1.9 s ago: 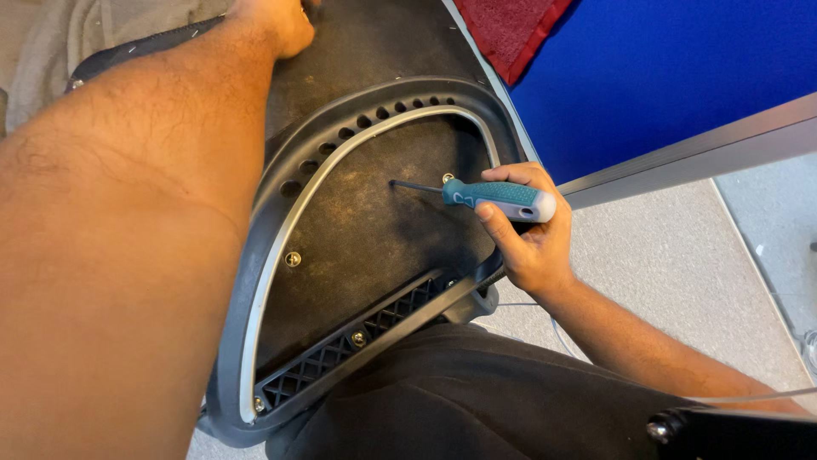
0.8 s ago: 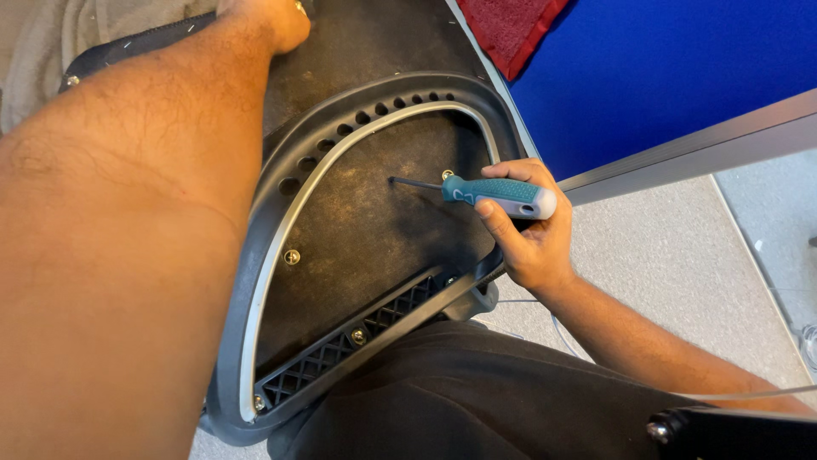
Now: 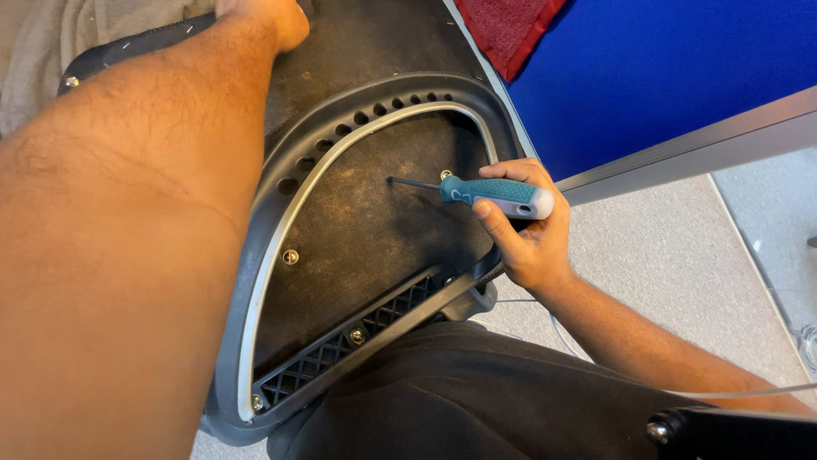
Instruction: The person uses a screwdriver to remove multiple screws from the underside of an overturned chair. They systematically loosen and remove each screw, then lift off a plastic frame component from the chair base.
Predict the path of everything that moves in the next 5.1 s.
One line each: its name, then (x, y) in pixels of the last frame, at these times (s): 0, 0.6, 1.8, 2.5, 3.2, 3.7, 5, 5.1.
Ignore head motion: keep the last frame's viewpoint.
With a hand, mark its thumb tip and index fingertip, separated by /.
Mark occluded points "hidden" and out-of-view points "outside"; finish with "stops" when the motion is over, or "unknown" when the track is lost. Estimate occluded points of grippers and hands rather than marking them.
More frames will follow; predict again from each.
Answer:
teal and grey screwdriver: (483, 194) (484, 194) (565, 112) (559, 112) (480, 194) (382, 185) (323, 221) (326, 226)
black plastic armrest frame: (324, 156) (322, 156) (160, 13) (331, 264) (259, 265) stops
small metal screw: hidden hidden hidden (391, 226) (391, 226) (376, 234) hidden hidden
left hand: (311, 21)/(291, 8) (340, 14)/(314, 1) (138, 75)/outside (319, 303)/(333, 239) (385, 271)/(353, 229) (407, 278)/(370, 231) stops
right hand: (476, 207)/(487, 178) (475, 206)/(487, 177) (617, 110)/(590, 98) (580, 117)/(580, 92) (480, 199)/(498, 156) (362, 177)/(381, 103) (312, 216)/(279, 148) (311, 212)/(277, 149)

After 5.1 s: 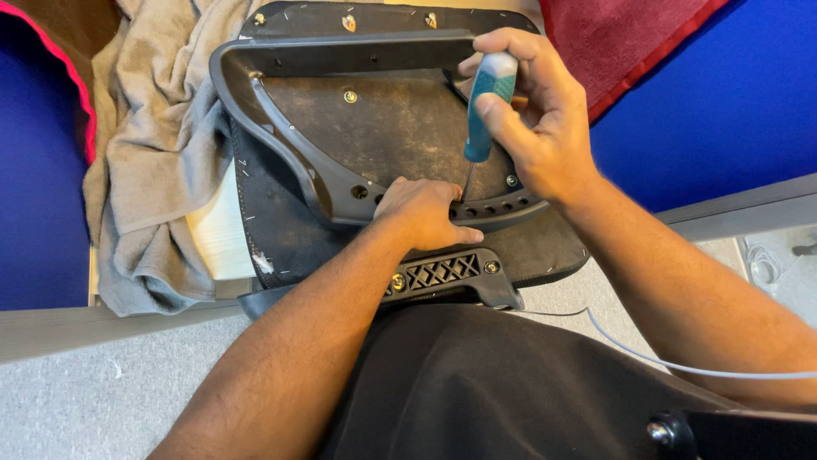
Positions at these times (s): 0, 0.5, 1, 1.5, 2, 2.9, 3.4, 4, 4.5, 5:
teal and grey screwdriver: (485, 118) (484, 112) (482, 112) (486, 115) (499, 106) (497, 109) (502, 109) (497, 103) (508, 110) (507, 107)
right hand: (482, 101)/(486, 40) (464, 98)/(490, 41) (472, 92)/(493, 29) (502, 96)/(503, 54) (493, 80)/(511, 32) (500, 77)/(526, 21) (522, 72)/(525, 40) (517, 75)/(515, 36) (502, 82)/(522, 33) (524, 80)/(531, 40)

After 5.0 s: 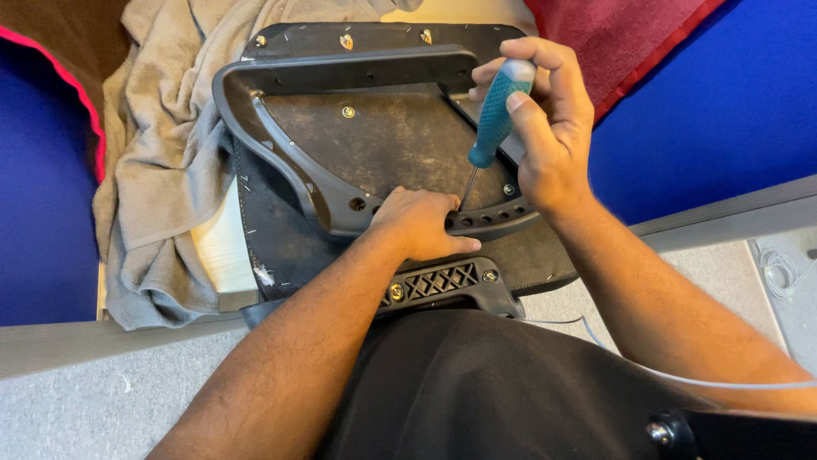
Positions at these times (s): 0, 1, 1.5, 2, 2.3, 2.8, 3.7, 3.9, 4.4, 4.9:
teal and grey screwdriver: (495, 121) (498, 121) (553, 91) (570, 93) (607, 106) (628, 119) (527, 130) (508, 142) (499, 150) (490, 150)
black plastic armrest frame: (356, 201) (354, 201) (354, 202) (363, 197) (363, 197) (363, 197) (407, 228) (416, 233) (418, 236) (426, 231)
small metal screw: hidden hidden (460, 190) (457, 173) (446, 168) (429, 160) stops
left hand: (480, 252)/(453, 213) (480, 252)/(451, 216) (483, 241)/(457, 208) (462, 180)/(462, 176) (450, 163)/(434, 162) (383, 156)/(370, 139) (383, 216)/(378, 228) (401, 227)/(404, 254) (418, 202)/(410, 202) (421, 205)/(432, 203)
right hand: (510, 95)/(515, 58) (507, 119)/(530, 51) (560, 80)/(623, 20) (587, 70)/(661, 27) (622, 86)/(701, 55) (644, 99)/(726, 66) (524, 126)/(587, 68) (502, 139)/(557, 78) (488, 150)/(542, 104) (461, 159)/(531, 109)

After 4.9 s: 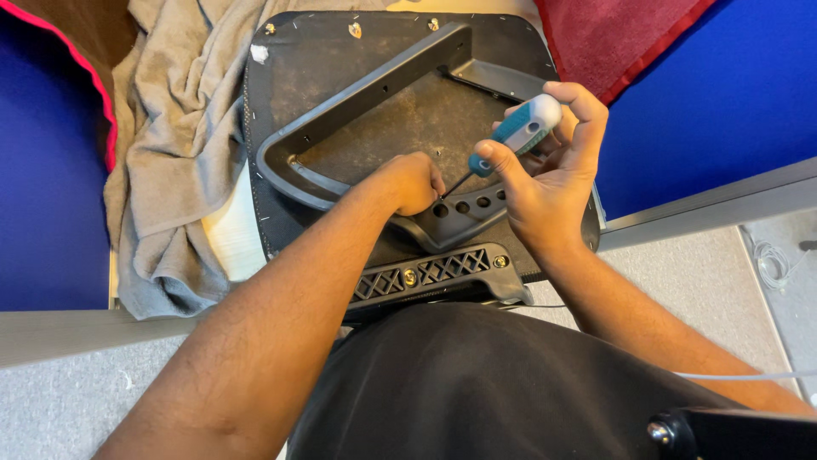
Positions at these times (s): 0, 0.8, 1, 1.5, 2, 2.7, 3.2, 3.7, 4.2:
teal and grey screwdriver: (507, 141) (499, 133) (495, 134) (504, 132) (497, 132) (500, 130) (502, 123) (492, 125) (500, 124)
right hand: (477, 149)/(550, 99) (505, 129)/(531, 74) (496, 124)/(523, 79) (523, 120)/(532, 78) (480, 122)/(514, 69) (488, 119)/(519, 68) (512, 110)/(538, 56) (488, 111)/(518, 64) (529, 113)/(533, 61)

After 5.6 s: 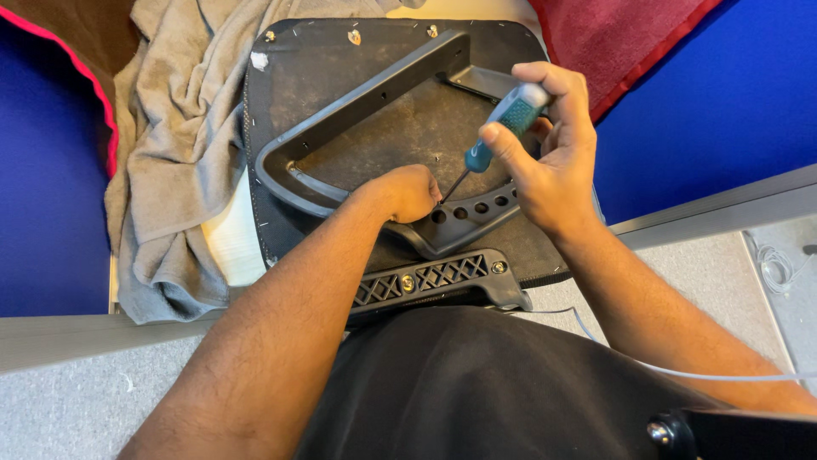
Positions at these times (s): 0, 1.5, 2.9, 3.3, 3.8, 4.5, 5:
teal and grey screwdriver: (498, 134) (538, 184) (581, 121) (468, 178) (452, 174) (425, 173) (433, 174)
black plastic armrest frame: (439, 227) (442, 225) (487, 216) (475, 218) (461, 216) stops
left hand: (433, 199)/(436, 203) (446, 173)/(430, 170) (407, 206)/(375, 181) (353, 213)/(333, 170) (389, 220)/(392, 211) (386, 225)/(395, 218) (388, 223)/(396, 218)
right hand: (487, 132)/(522, 74) (564, 148)/(583, 123) (608, 87)/(623, 55) (468, 180)/(483, 121) (449, 180)/(473, 124) (426, 187)/(451, 125) (444, 173)/(454, 127)

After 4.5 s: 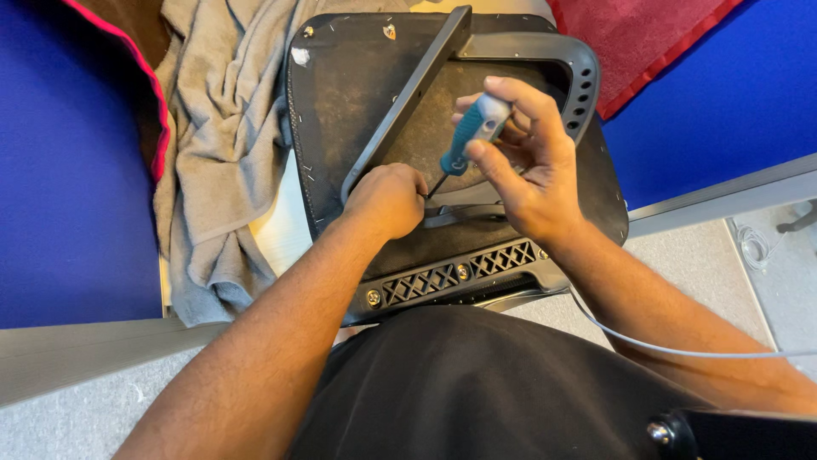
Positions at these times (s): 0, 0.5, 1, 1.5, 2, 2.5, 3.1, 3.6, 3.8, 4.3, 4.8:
left hand: (415, 202)/(422, 195) (417, 199)/(423, 195) (415, 203)/(423, 193) (408, 206)/(421, 192) (409, 207)/(422, 194) (410, 207)/(423, 194) (466, 173)/(477, 130) (465, 180)/(467, 138) (467, 182)/(447, 145) (469, 172)/(460, 138) (454, 174)/(450, 150)
right hand: (469, 154)/(497, 91) (488, 140)/(501, 92) (477, 130)/(488, 91) (495, 135)/(490, 108) (473, 135)/(475, 97) (465, 133)/(476, 96) (489, 129)/(479, 94) (481, 127)/(468, 96) (471, 125)/(468, 87) (477, 113)/(466, 82) (481, 119)/(460, 93)

